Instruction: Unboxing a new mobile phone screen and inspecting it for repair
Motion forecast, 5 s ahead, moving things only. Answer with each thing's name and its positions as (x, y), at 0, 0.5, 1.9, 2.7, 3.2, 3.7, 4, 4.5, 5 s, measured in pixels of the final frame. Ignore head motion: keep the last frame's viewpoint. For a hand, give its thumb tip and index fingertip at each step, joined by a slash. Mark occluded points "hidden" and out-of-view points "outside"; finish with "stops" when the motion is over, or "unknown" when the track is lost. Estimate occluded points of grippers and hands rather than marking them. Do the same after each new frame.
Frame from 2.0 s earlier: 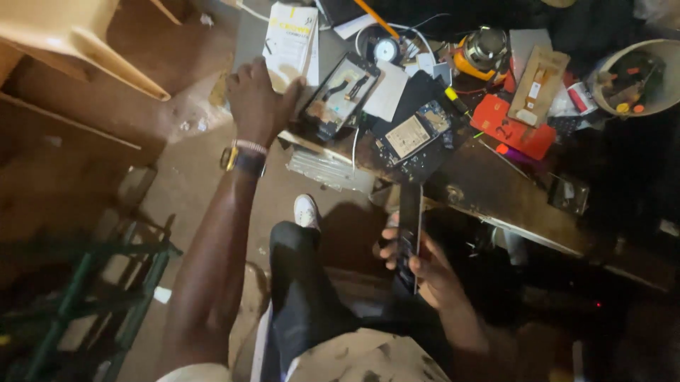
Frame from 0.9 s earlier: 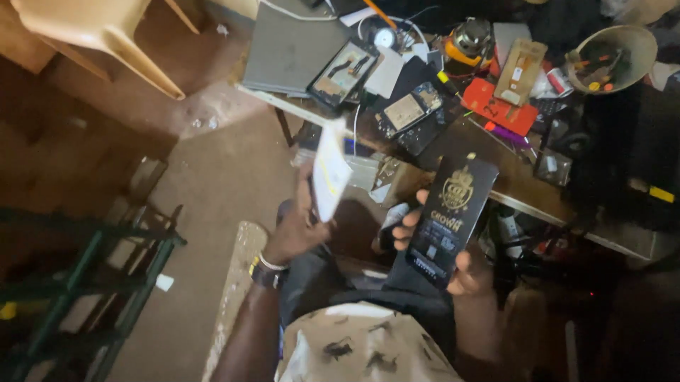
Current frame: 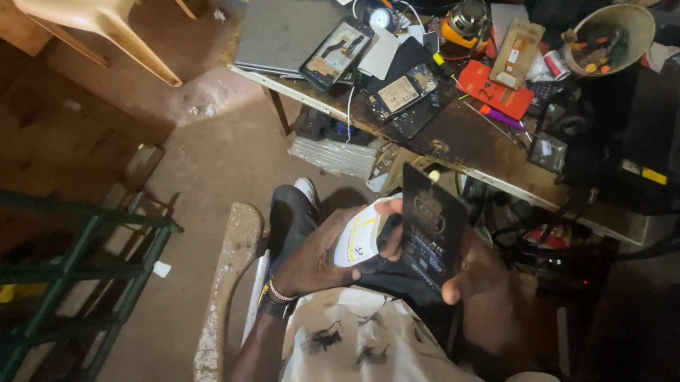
black Crown phone screen: (433, 231) (417, 241) (484, 191) (439, 190) (409, 205) (406, 212) (397, 206) (384, 205) (382, 205)
left hand: (363, 275)/(366, 208) (353, 270)/(354, 216) (363, 273)/(354, 211) (369, 274)/(360, 203) (372, 266)/(354, 196) (374, 270)/(357, 198) (372, 269)/(353, 198) (367, 259)/(346, 189) (367, 259)/(345, 188)
right hand: (456, 307)/(397, 203) (443, 307)/(395, 218) (472, 270)/(441, 158) (409, 254)/(419, 157) (398, 271)/(391, 171) (396, 268)/(379, 185) (384, 252)/(380, 178) (379, 251)/(364, 175) (375, 248)/(362, 181)

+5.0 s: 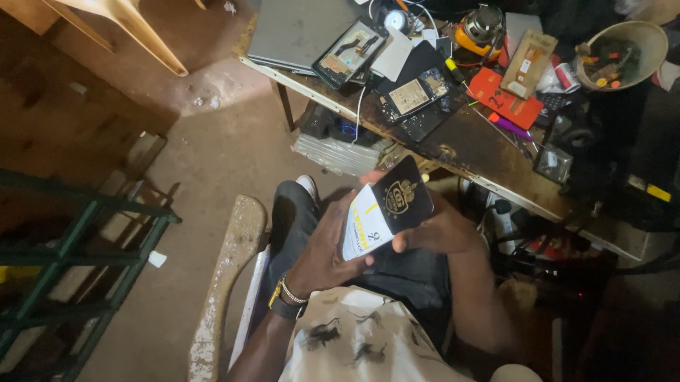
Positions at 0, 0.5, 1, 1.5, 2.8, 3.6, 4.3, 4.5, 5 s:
black Crown phone screen: (394, 205) (400, 200) (407, 208) (411, 209) hidden hidden hidden hidden hidden
white and yellow Crown sleeve: (364, 226) (364, 236) (373, 241) (378, 248) (386, 237) (389, 243) (390, 247) (387, 248) (382, 250)
folded white paper receipt: hidden hidden hidden hidden hidden (361, 201) (370, 194) (382, 196) (408, 200)
left hand: (374, 258)/(356, 185) (341, 216)/(359, 214) (355, 225)/(359, 232) (358, 234)/(366, 233) (360, 254)/(380, 220) (371, 266)/(387, 242) (375, 264)/(385, 253) (377, 262)/(388, 252) (386, 241)/(383, 248)
right hand: (384, 247)/(376, 179) (391, 245)/(386, 173) (397, 257)/(384, 179) (412, 255)/(387, 188) (420, 207)/(417, 185) (407, 223)/(411, 207) (420, 232)/(411, 213) (417, 229)/(412, 213) (428, 224)/(395, 212)

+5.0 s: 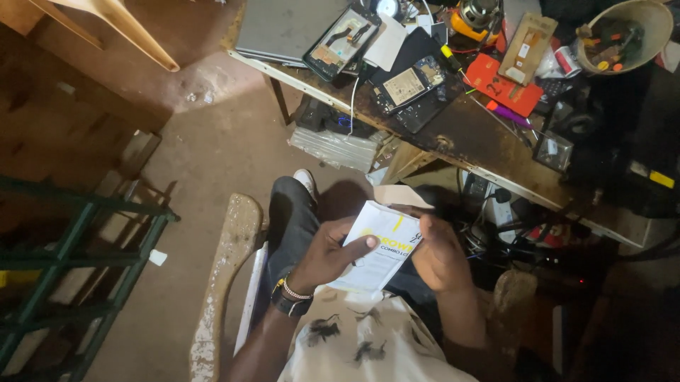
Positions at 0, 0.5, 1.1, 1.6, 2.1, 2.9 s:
white and yellow Crown sleeve: (376, 248) (369, 251) (388, 193) (382, 192) (370, 189) (380, 189)
folded white paper receipt: (402, 196) (451, 159) (367, 253) (361, 249) (352, 234) (363, 229)
left hand: (380, 239)/(376, 246) (375, 230)/(373, 242) (358, 209)/(372, 221) (341, 209)/(362, 215) (349, 209)/(356, 213) (356, 223)/(367, 215)
right hand: (422, 220)/(389, 208) (401, 222)/(391, 203) (384, 234)/(376, 202) (372, 298)/(367, 213) (379, 239)/(370, 208) (371, 189)/(372, 183)

